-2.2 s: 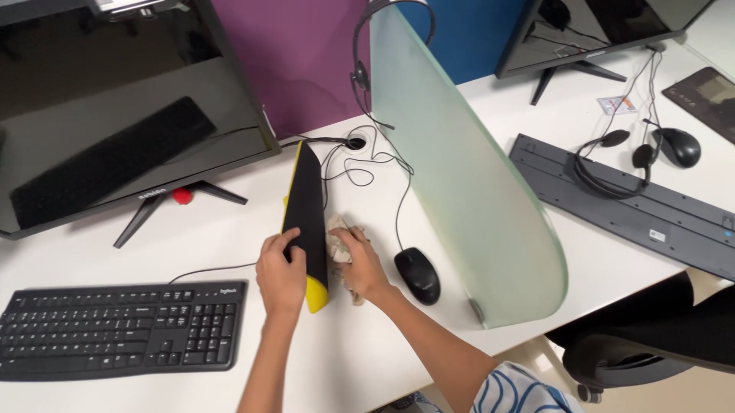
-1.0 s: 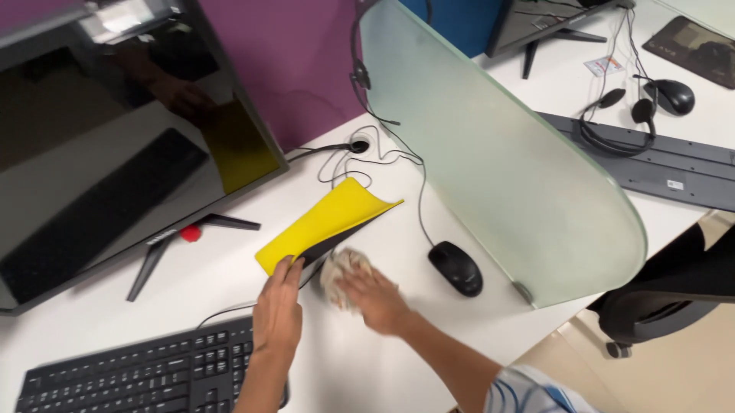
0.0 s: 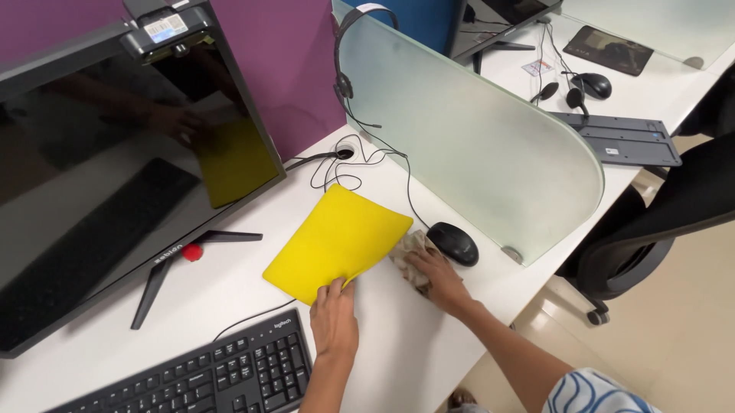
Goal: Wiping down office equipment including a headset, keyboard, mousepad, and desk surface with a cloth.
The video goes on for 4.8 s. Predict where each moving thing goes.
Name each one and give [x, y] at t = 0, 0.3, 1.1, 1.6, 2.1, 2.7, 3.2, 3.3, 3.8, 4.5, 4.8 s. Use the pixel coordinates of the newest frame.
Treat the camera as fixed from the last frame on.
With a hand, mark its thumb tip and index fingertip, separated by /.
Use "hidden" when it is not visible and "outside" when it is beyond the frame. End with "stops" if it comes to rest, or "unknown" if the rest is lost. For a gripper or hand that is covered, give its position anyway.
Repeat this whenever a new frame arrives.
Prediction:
black and yellow mousepad: [336, 243] [337, 245] [362, 252] [415, 236] [453, 234] [460, 180] [425, 244] [417, 244] [405, 247] [412, 238] [413, 237]
beige patterned cloth: [413, 258] [386, 291] [411, 339] [431, 267] [460, 215] [458, 205] [474, 178] [463, 179] [434, 212] [433, 230] [432, 233]
black wired mouse: [452, 243] [452, 243] [452, 243] [452, 243] [450, 246] [445, 211] [462, 176] [450, 182] [432, 219] [424, 246] [428, 254]
left hand: [340, 309]/[347, 284] [342, 313]/[348, 297] [370, 316]/[370, 290] [343, 259]/[349, 228] [385, 233]/[402, 201] [407, 226]/[420, 196] [360, 247]/[367, 225] [362, 255]/[364, 232] [369, 268]/[346, 245] [415, 295]/[380, 255] [415, 296]/[385, 254]
right hand: [424, 286]/[403, 258] [409, 319]/[382, 299] [437, 353]/[409, 349] [450, 260]/[437, 242] [453, 231]/[465, 215] [444, 229]/[465, 194] [460, 192]/[485, 165] [451, 199]/[476, 167] [432, 244]/[438, 207] [448, 264]/[435, 232] [458, 275]/[432, 240]

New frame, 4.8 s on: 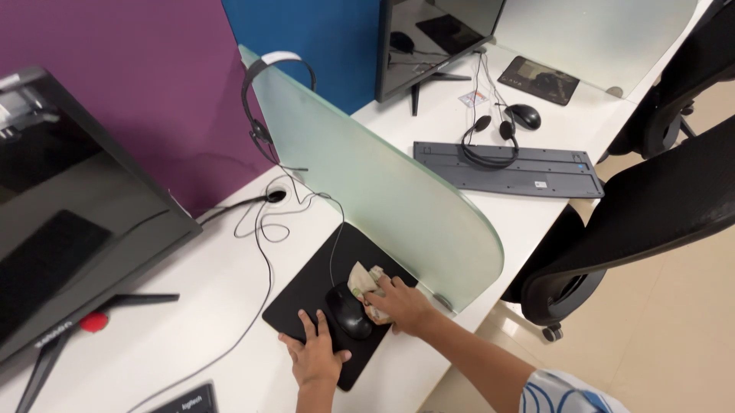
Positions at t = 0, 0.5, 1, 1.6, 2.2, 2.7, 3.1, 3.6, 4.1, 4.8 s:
black and yellow mousepad: [338, 302] [337, 293] [346, 297] [343, 301] [363, 295] stops
beige patterned cloth: [367, 288] [371, 293] [377, 306] [373, 299] [413, 302] [360, 406] [301, 376] [277, 317] [281, 332] [204, 345]
left hand: [349, 359]/[319, 314] [369, 366]/[330, 327] [362, 379]/[333, 331] [367, 374]/[335, 338] [366, 375]/[344, 346] outside outside outside/[238, 376] [231, 360]/[228, 340] [188, 354]/[182, 335]
right hand: [395, 331]/[367, 296] [382, 317]/[385, 308] [391, 331]/[388, 322] [398, 323]/[380, 313] [411, 344]/[403, 307] outside/[350, 411] outside/[305, 377] [289, 347]/[280, 310] [267, 373]/[272, 327] [222, 357]/[201, 338]

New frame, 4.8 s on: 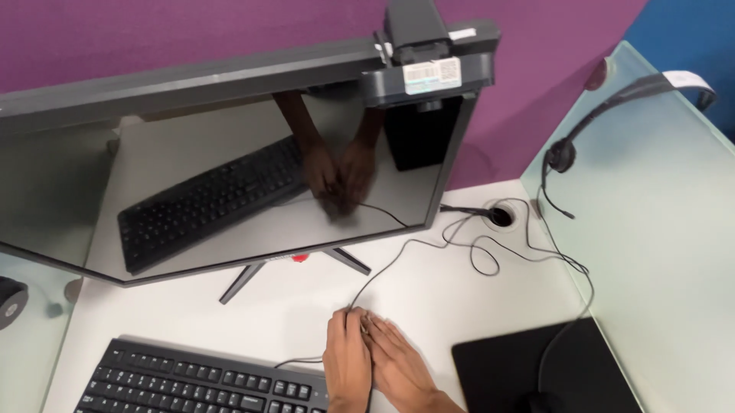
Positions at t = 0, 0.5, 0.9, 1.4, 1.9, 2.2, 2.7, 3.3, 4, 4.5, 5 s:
beige patterned cloth: [367, 328] [374, 298] [401, 353] outside outside outside outside outside outside outside [295, 411]
black Logitech keyboard: [207, 384] [207, 384] [207, 384] outside [253, 404] [227, 406] [240, 401] [240, 401] [247, 412] [248, 412] [263, 399]
left hand: [356, 333]/[358, 310] [351, 358]/[350, 324] [380, 399]/[367, 367] outside outside outside outside outside outside outside/[258, 379] outside/[250, 391]
right hand: [377, 350]/[368, 320] [387, 327]/[349, 316] [409, 392]/[373, 368] outside outside outside outside outside outside outside/[336, 407] outside/[268, 410]

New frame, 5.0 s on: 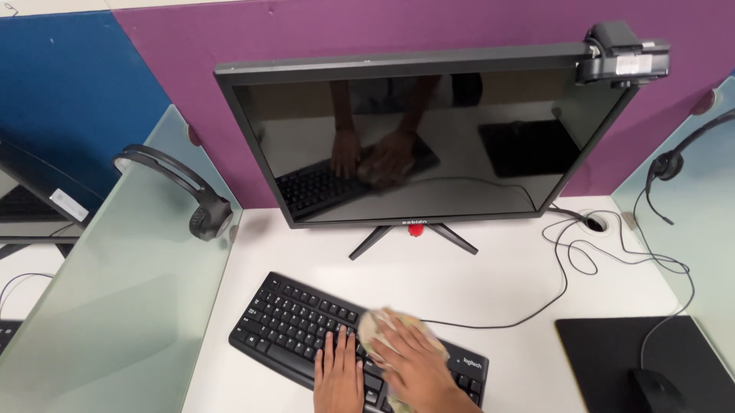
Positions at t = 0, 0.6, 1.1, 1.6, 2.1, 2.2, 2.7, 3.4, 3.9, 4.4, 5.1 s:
beige patterned cloth: [396, 344] [412, 329] [301, 290] [365, 313] [331, 308] [314, 299] [289, 324] [291, 311] [286, 330] [280, 317] [385, 379]
black Logitech keyboard: [354, 346] [365, 343] [355, 341] [366, 337] [379, 356] [380, 356] [382, 351] [365, 343] [371, 343] [376, 343] [363, 364]
left hand: [359, 363]/[349, 334] [337, 357]/[322, 328] [331, 355]/[307, 335] [324, 345]/[303, 322] [307, 345]/[284, 322] [304, 347]/[278, 326] [278, 361]/[248, 344] [264, 356]/[239, 339] [266, 357]/[244, 339] [269, 357]/[247, 340] [355, 377]/[343, 346]
right hand: [390, 368]/[375, 340] [392, 359]/[382, 327] [287, 307]/[272, 288] [358, 329]/[339, 305] [310, 320]/[304, 293] [291, 311]/[284, 285] [282, 351]/[260, 337] [291, 328]/[270, 319] [285, 343]/[266, 333] [277, 344]/[259, 327] [379, 412]/[363, 383]

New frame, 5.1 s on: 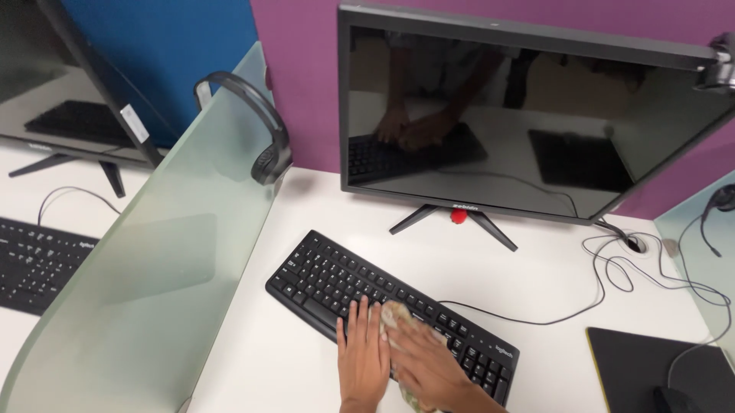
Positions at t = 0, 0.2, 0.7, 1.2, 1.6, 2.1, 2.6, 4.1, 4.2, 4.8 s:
beige patterned cloth: [408, 341] [422, 323] [463, 344] [477, 369] [486, 371] [487, 376] [475, 387] [541, 397] [541, 399] [514, 350]
black Logitech keyboard: [388, 325] [394, 335] [398, 332] [389, 329] [393, 331] [392, 328] [391, 336] [471, 383] [475, 386] [472, 399]
left hand: [382, 332]/[375, 303] [399, 337]/[387, 308] [431, 366]/[424, 335] [439, 375]/[429, 346] [407, 339]/[423, 306] [413, 343]/[430, 298] [419, 344]/[426, 312] [479, 349]/[456, 371] [475, 355]/[457, 377] [467, 367]/[457, 327]
right hand: [399, 368]/[387, 341] [408, 339]/[400, 302] [452, 368]/[442, 335] [465, 390]/[463, 356] [459, 373]/[482, 319] [460, 384]/[469, 317] [452, 367]/[459, 323] [524, 342]/[530, 344] [521, 350]/[524, 342] [504, 313]/[507, 303]

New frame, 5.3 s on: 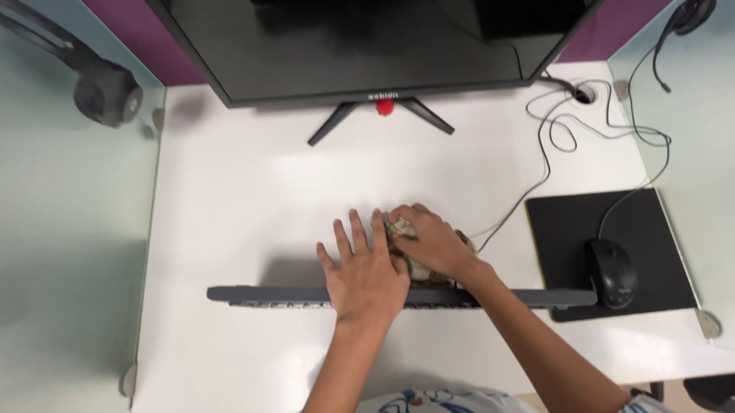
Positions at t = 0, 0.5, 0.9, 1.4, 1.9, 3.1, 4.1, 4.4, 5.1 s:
beige patterned cloth: [423, 250] [435, 225] [396, 205] [371, 198] [421, 182] [412, 156] [376, 160] [385, 175] [391, 224]
black Logitech keyboard: [402, 297] [400, 290] [398, 291] [401, 297] [406, 300] [410, 301] [405, 303] [411, 300] [415, 306]
right hand: [396, 237]/[395, 218] [419, 224]/[424, 185] [380, 192]/[383, 166] [363, 237]/[353, 197] [394, 214]/[390, 171] [391, 179]/[396, 147] [377, 162]/[369, 140] [371, 219]/[361, 180] [368, 253]/[360, 233]

